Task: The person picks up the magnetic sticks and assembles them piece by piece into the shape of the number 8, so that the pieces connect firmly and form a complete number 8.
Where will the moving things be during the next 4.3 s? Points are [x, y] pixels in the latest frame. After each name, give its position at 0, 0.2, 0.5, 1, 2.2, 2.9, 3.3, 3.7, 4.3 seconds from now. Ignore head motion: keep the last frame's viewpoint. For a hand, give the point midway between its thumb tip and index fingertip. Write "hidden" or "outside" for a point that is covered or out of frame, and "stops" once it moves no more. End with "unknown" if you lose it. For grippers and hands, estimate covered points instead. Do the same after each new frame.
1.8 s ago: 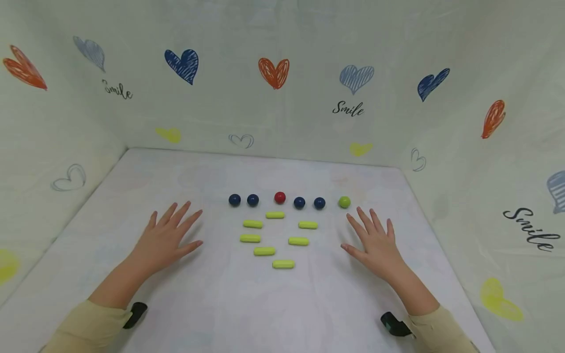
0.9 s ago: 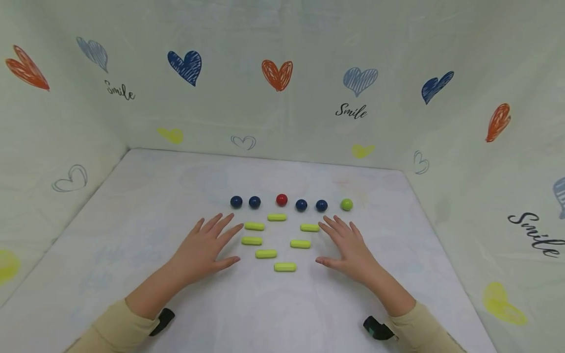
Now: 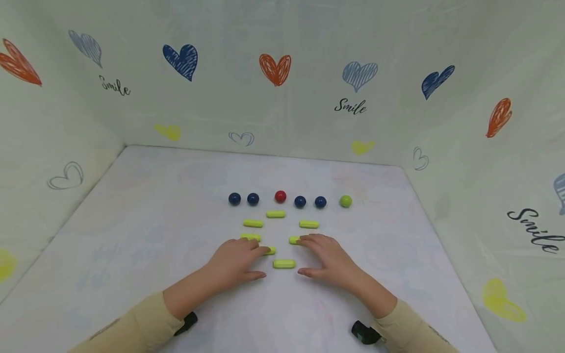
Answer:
yellow-green magnetic stick: [284, 264] [284, 264] [284, 264] [284, 264] [274, 251] [257, 227] [250, 219] [242, 214] [238, 210]
left hand: [263, 268] [267, 269] [269, 271] [271, 270] [263, 256] [246, 233] [239, 223] [232, 217] [227, 213]
right hand: [295, 260] [294, 263] [293, 264] [292, 265] [288, 251] [275, 225] [263, 211] [252, 203] [245, 200]

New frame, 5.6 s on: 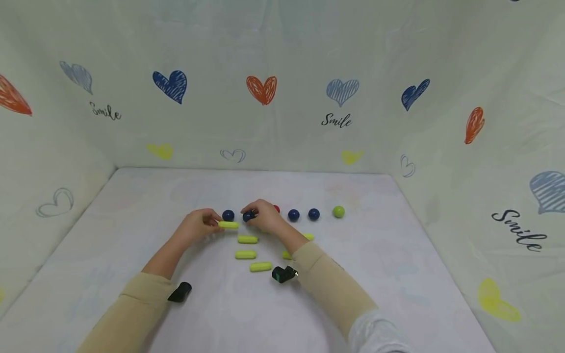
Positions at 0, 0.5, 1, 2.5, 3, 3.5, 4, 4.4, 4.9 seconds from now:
yellow-green magnetic stick: [229, 225] [231, 224] [232, 224] [241, 218] [241, 218] [242, 217] [242, 215] stops
left hand: [218, 228] [219, 227] [221, 228] [225, 217] [226, 216] [225, 215] stops

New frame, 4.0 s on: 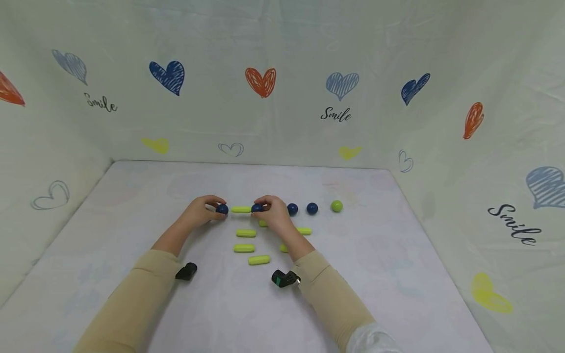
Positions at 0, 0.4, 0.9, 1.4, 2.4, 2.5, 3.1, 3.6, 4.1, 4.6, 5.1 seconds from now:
right hand: [249, 211] [247, 210] [245, 208] [244, 207] [244, 207] [244, 207] [252, 208] [257, 218] [260, 224] [260, 225] [254, 220]

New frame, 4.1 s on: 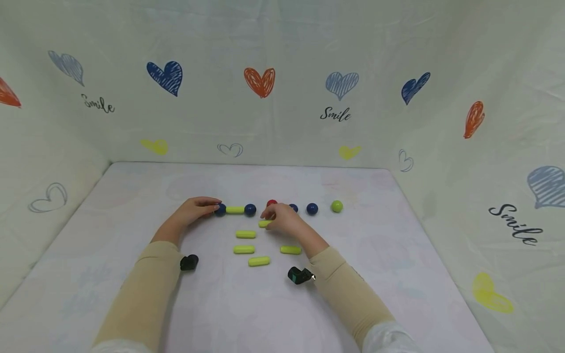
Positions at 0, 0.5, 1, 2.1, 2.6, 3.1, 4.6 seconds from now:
yellow-green magnetic stick: [267, 224] [266, 224] [259, 219] [233, 216] [227, 222] [222, 221] [218, 222]
right hand: [260, 225] [260, 226] [253, 221] [227, 218] [220, 219] stops

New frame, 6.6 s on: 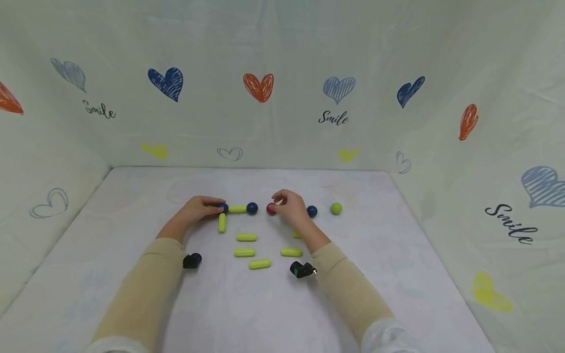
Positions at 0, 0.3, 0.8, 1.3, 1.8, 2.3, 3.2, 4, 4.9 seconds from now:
dark blue magnetic ball: [252, 208] [254, 202] [256, 197] stops
yellow-green magnetic stick: [222, 223] [226, 217] [229, 213] stops
red magnetic ball: [272, 209] [271, 209] [272, 207] [271, 206] [269, 206] [260, 209] [246, 218] [238, 223] [234, 225]
right hand: [267, 203] [266, 206] [265, 208] [265, 209] [262, 208] [254, 210] [240, 219] [231, 223] [228, 224]

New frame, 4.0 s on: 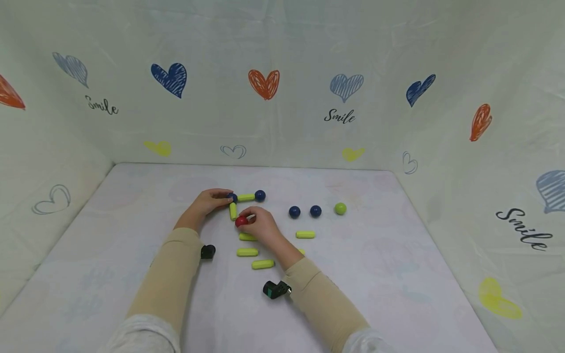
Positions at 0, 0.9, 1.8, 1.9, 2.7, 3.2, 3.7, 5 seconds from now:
yellow-green magnetic stick: [249, 237] [249, 237] [249, 237] [249, 237] [249, 237] [249, 237] [249, 236] [248, 225]
right hand: [234, 223] [231, 223] [230, 224] [230, 224] [243, 229] [244, 238] [244, 240] [243, 228]

